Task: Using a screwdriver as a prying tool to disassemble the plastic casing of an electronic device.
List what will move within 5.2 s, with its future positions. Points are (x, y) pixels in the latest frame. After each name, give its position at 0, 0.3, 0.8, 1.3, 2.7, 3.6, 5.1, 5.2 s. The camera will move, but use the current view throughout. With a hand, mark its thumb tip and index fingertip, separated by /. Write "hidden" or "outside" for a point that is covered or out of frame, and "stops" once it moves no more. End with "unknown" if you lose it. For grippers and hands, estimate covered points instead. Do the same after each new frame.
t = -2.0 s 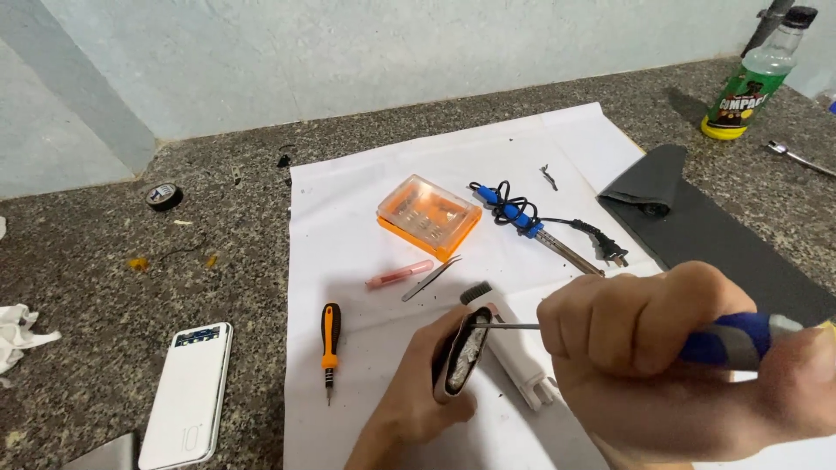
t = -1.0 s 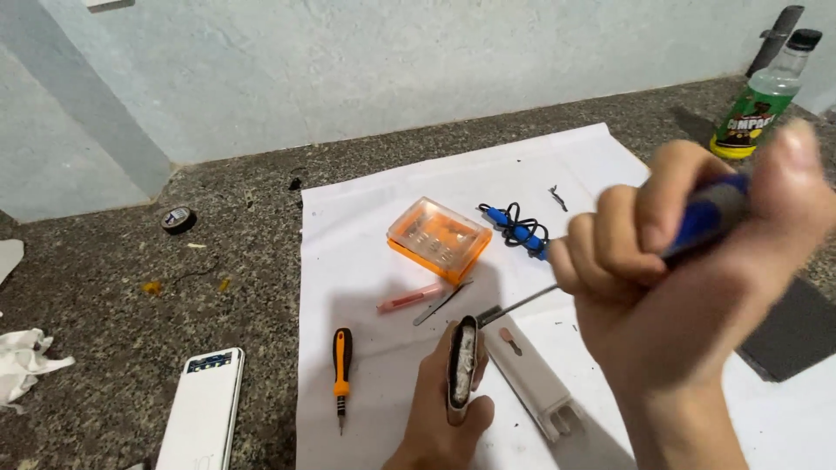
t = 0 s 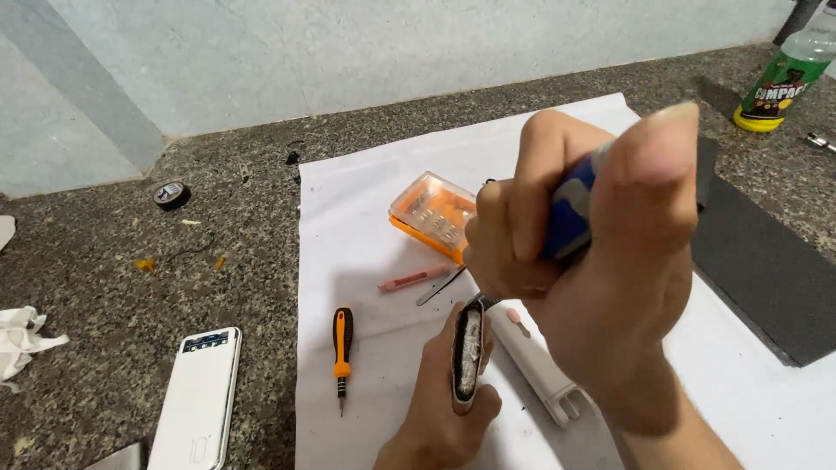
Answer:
blue and grey screwdriver: (568, 219) (597, 182) (574, 219) (554, 235) (583, 249) (661, 326) (497, 186) (522, 212)
open-ended silver power bank casing: (466, 356) (471, 358) (478, 357) (452, 347) (464, 350) (430, 344) (477, 350) (467, 350)
left hand: (493, 375)/(479, 366) (488, 378)/(480, 368) (498, 370)/(487, 362) (476, 381)/(476, 357) (481, 389)/(470, 363) (465, 372)/(473, 337) (486, 385)/(504, 336) (487, 386)/(493, 344)
right hand: (654, 125)/(550, 245) (691, 57)/(586, 195) (644, 123)/(552, 244) (601, 157)/(538, 251) (625, 177)/(556, 278) (729, 297)/(630, 344) (496, 71)/(502, 213) (541, 100)/(515, 236)

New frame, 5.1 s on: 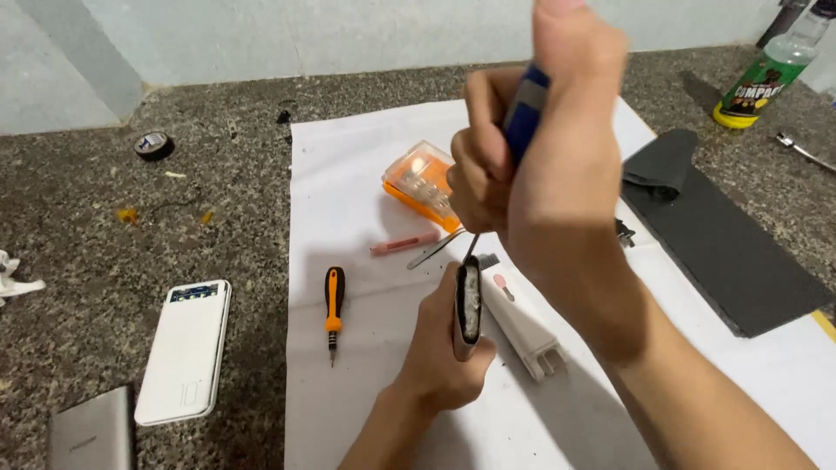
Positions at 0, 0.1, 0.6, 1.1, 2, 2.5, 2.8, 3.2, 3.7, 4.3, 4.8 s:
blue and grey screwdriver: (522, 127) (547, 147) (571, 85) (636, 196) (720, 245) (720, 257) (718, 267) (732, 277) (723, 292) (742, 318) (671, 159)
open-ended silver power bank casing: (468, 307) (458, 306) (479, 308) (470, 308) (477, 310) (474, 310) (472, 310) (476, 309) (470, 310) (477, 310) (484, 318)
left hand: (474, 339)/(494, 294) (476, 340)/(484, 302) (483, 345)/(497, 306) (479, 342)/(470, 317) (487, 345)/(481, 317) (483, 345)/(481, 318) (484, 345)/(486, 312) (486, 346)/(485, 314) (482, 346)/(488, 312) (490, 345)/(503, 303) (492, 353)/(493, 321)
right hand: (539, 12)/(520, 156) (584, 34)/(532, 176) outside/(575, 119) (722, 111)/(608, 223) outside/(682, 272) outside/(684, 283) outside/(683, 292) outside/(693, 300) outside/(684, 310) outside/(695, 328) (727, 56)/(650, 193)

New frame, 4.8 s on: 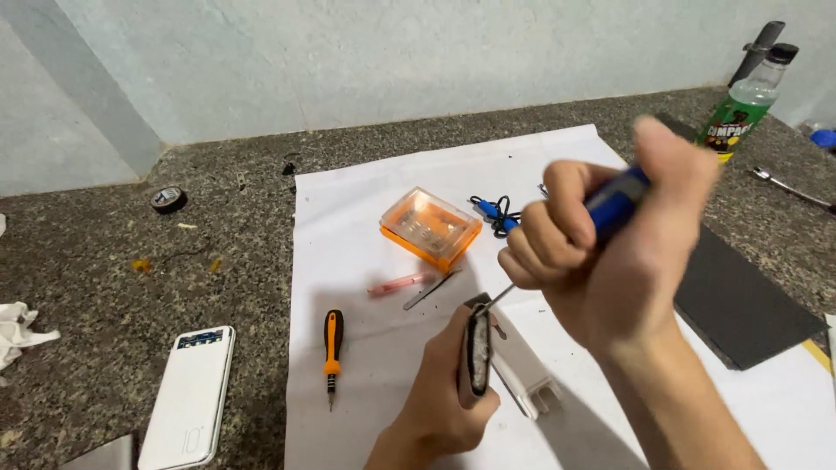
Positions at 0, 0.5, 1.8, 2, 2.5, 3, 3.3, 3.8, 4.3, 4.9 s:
blue and grey screwdriver: (609, 211) (563, 197) (668, 327) (596, 315) (607, 418) (589, 426) (542, 419) (515, 409) (599, 322) (548, 245)
open-ended silver power bank casing: (475, 354) (463, 347) (462, 345) (451, 343) (461, 381) (479, 410) (483, 416) (493, 418) (479, 380) (494, 356)
left hand: (484, 388)/(483, 357) (469, 387)/(491, 336) (474, 383)/(494, 333) (459, 384)/(468, 349) (481, 372)/(462, 348) (499, 413)/(478, 360) (508, 429)/(484, 363) (494, 421)/(491, 375) (483, 416)/(480, 367) (508, 373)/(530, 345)
right hand: (638, 132)/(598, 239) (590, 122)/(556, 228) (744, 318)/(640, 344) (638, 290)/(579, 338) (777, 419)/(774, 463) (782, 439)/outside (719, 444)/outside outside (622, 243)/(591, 332) (557, 131)/(517, 239)

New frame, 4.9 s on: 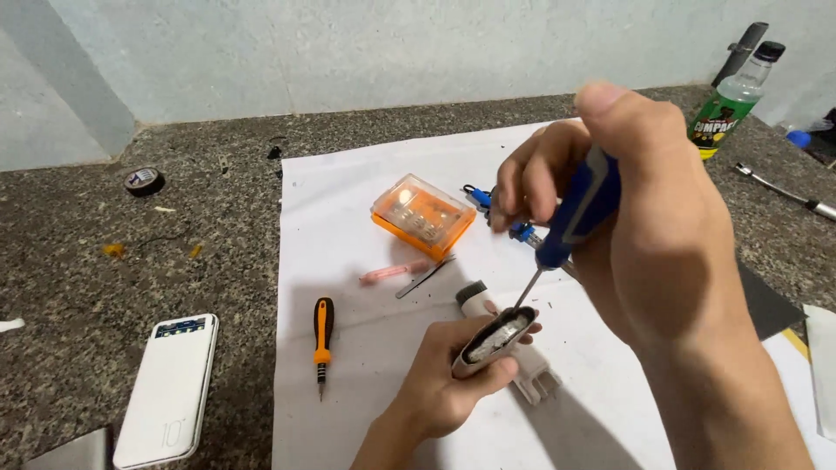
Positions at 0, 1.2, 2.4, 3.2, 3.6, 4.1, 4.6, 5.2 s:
blue and grey screwdriver: (575, 218) (675, 258) (768, 420) outside (717, 347) (656, 185) (736, 411) (724, 351)
left hand: (510, 359)/(532, 332) (522, 342)/(522, 347) (527, 353)/(528, 351) (531, 355)/(531, 354) (523, 350)/(525, 346) (519, 348)/(525, 356) (528, 356)/(529, 348) (530, 358)/(531, 346)
right hand: (592, 95)/(540, 214) (708, 186)/(657, 288) outside/(713, 424) (707, 467)/(709, 469) (660, 327)/(695, 381) (685, 109)/(645, 227) (605, 321)/(700, 411) (646, 316)/(696, 384)

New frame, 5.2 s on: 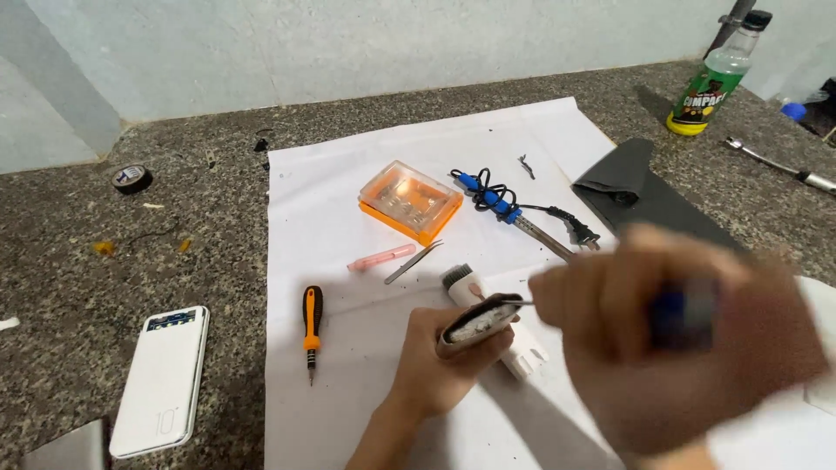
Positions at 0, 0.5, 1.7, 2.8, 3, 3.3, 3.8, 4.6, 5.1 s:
blue and grey screwdriver: (670, 317) (662, 302) (740, 318) (591, 233) (611, 282) (636, 374) (658, 451) (493, 342) (598, 360)
left hand: (513, 338)/(515, 327) (510, 330)/(501, 336) (516, 346)/(498, 358) (511, 333)/(511, 332) (511, 334)/(496, 341) (510, 337)/(467, 356) (513, 341)/(514, 330) (512, 341)/(513, 328) (507, 343)/(475, 354)
right hand: (598, 288)/(645, 351) (741, 263)/(642, 335) (739, 257)/(707, 346) (619, 164)/(588, 267) (656, 230)/(605, 313) (694, 372)/(630, 397) (610, 442)/(625, 443) (545, 467)/outside (639, 335)/(588, 391)

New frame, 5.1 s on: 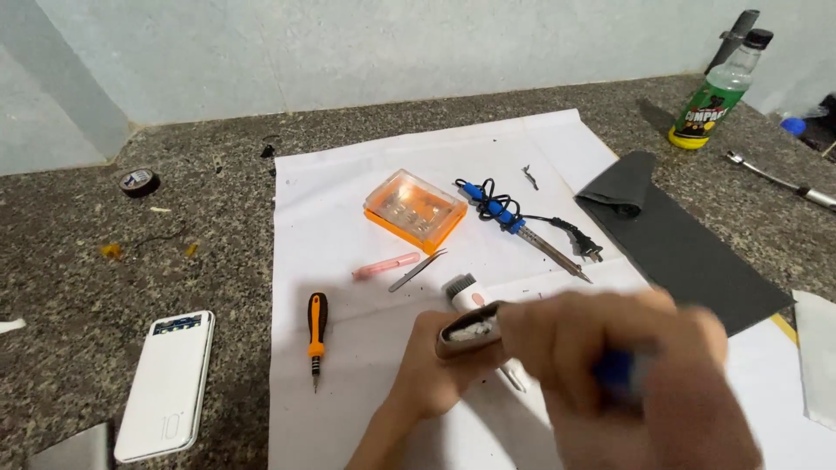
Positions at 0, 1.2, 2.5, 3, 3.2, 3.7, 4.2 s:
blue and grey screwdriver: (618, 371) (636, 290) (539, 371) (628, 281) (573, 223) (529, 214) (439, 186)
open-ended silver power bank casing: (470, 330) (481, 347) (500, 368) (484, 347) (476, 328) (462, 316) (448, 315)
left hand: (511, 351)/(480, 362) (517, 355)/(481, 370) (520, 386)/(527, 349) (517, 364)/(519, 348) (503, 347)/(513, 335) (490, 325)/(492, 323) (473, 337)/(463, 341)
right hand: (668, 348)/(603, 401) (674, 240)/(626, 317) (680, 450)/outside (673, 225)/(625, 312) (596, 147)/(568, 247) (519, 152)/(524, 226) (420, 126)/(467, 195)

